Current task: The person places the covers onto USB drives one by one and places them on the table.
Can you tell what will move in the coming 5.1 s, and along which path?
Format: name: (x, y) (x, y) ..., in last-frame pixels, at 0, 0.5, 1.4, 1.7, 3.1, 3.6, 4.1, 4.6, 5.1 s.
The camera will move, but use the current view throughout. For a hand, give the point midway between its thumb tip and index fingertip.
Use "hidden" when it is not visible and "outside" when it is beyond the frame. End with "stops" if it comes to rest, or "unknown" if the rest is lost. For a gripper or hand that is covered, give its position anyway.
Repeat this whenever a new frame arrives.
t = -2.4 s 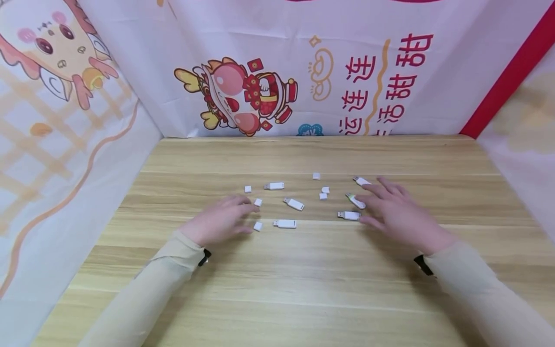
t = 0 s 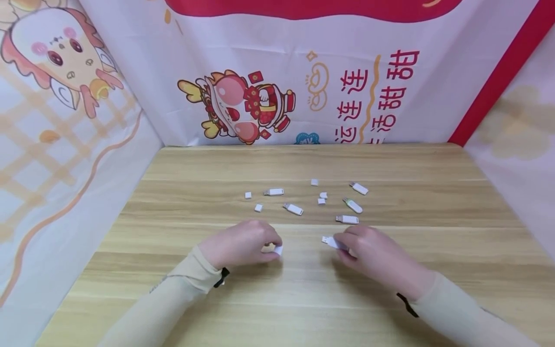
white USB drive: (333, 243) (342, 257) (330, 258) (329, 257) (329, 241) (322, 243) (318, 238) stops
small white USB cap: (278, 251) (296, 258) (307, 254) (307, 253) (314, 240) (311, 243) (307, 237) stops
left hand: (277, 254) (293, 259) (305, 256) (306, 256) (312, 240) (309, 242) (306, 237) stops
right hand: (334, 247) (339, 258) (328, 261) (326, 259) (327, 242) (319, 243) (313, 240) stops

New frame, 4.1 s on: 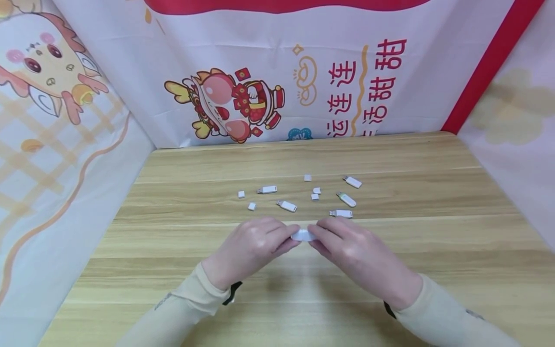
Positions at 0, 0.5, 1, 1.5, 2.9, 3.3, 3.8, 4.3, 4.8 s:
white USB drive: (308, 235) (306, 235) (307, 237) (308, 241) (316, 258) (317, 262) stops
small white USB cap: (297, 235) (295, 235) (296, 237) (297, 241) (308, 258) (309, 262) stops
left hand: (296, 235) (294, 237) (294, 238) (295, 241) (304, 263) stops
right hand: (303, 237) (301, 237) (300, 238) (304, 244) (313, 261) stops

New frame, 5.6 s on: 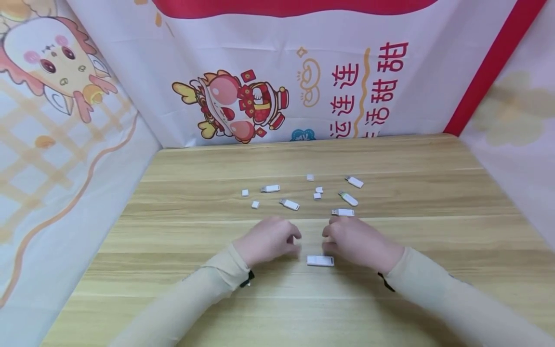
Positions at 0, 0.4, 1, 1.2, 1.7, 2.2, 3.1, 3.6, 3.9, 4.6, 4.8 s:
white USB drive: (291, 204) (291, 204) (291, 204) (289, 204) (289, 205) (314, 230) (324, 247) (324, 245) (324, 243) stops
small white USB cap: (255, 204) (255, 205) (255, 205) (256, 206) (260, 206) (274, 226) (300, 248) (303, 245) (305, 244) (309, 242) (310, 239)
left hand: (296, 244) (263, 213) (254, 209) (255, 209) (258, 209) (273, 228) (298, 248) (301, 247) (302, 245) (306, 243) (308, 241)
right hand: (322, 246) (316, 219) (292, 205) (287, 207) (288, 209) (310, 234) (320, 249) (319, 247) (318, 245) (316, 243) (317, 240)

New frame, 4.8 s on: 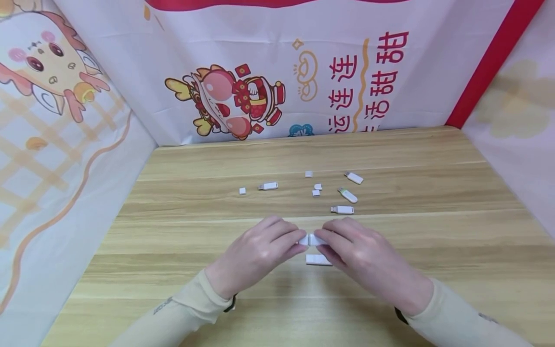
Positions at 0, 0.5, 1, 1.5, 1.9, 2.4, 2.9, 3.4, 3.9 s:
white USB drive: (317, 240) (319, 238) (321, 233) (320, 229) (321, 228) (319, 229) (318, 234) (319, 239) (318, 239)
small white USB cap: (304, 240) (306, 238) (309, 233) (311, 229) (312, 228) (311, 229) (310, 234) (310, 239) (311, 239)
left hand: (302, 242) (301, 238) (306, 234) (307, 230) (309, 230) (307, 232) (304, 235) (306, 242) (306, 244)
right hand: (311, 241) (314, 239) (318, 236) (318, 230) (318, 230) (316, 231) (315, 235) (315, 240) (314, 241)

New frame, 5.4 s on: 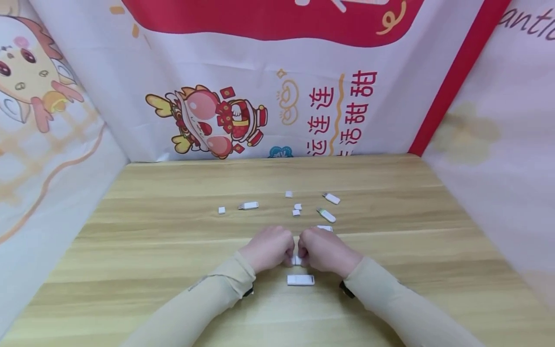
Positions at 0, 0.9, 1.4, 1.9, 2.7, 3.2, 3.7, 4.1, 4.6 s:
white USB drive: (324, 227) (324, 227) (324, 227) (324, 227) (322, 229) (321, 229) (324, 233) (325, 237) (324, 239)
small white USB cap: (296, 212) (296, 212) (296, 212) (296, 212) (296, 214) (296, 215) (296, 219) (293, 226) (285, 240)
left hand: (286, 262) (282, 258) (287, 261) (285, 231) (293, 213) (293, 216) (294, 220) (289, 229) (281, 242)
right hand: (299, 259) (297, 259) (309, 248) (326, 227) (317, 228) (318, 233) (321, 237) stops

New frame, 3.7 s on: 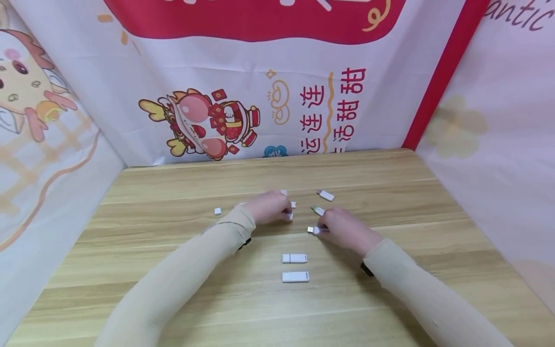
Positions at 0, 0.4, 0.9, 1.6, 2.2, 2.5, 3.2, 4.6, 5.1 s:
white USB drive: (317, 230) (317, 234) (314, 236) (305, 244) (298, 251) (296, 251) (295, 250) (296, 246) (296, 244)
small white USB cap: (290, 217) (286, 225) (276, 238) (275, 246) (279, 251) (279, 252) (283, 251) (287, 246) (287, 244)
left hand: (288, 218) (282, 228) (273, 240) (269, 245) (271, 247) (270, 249) (275, 250) (282, 246) (284, 244)
right hand: (314, 235) (313, 237) (309, 238) (301, 246) (296, 253) (293, 254) (292, 252) (293, 247) (293, 245)

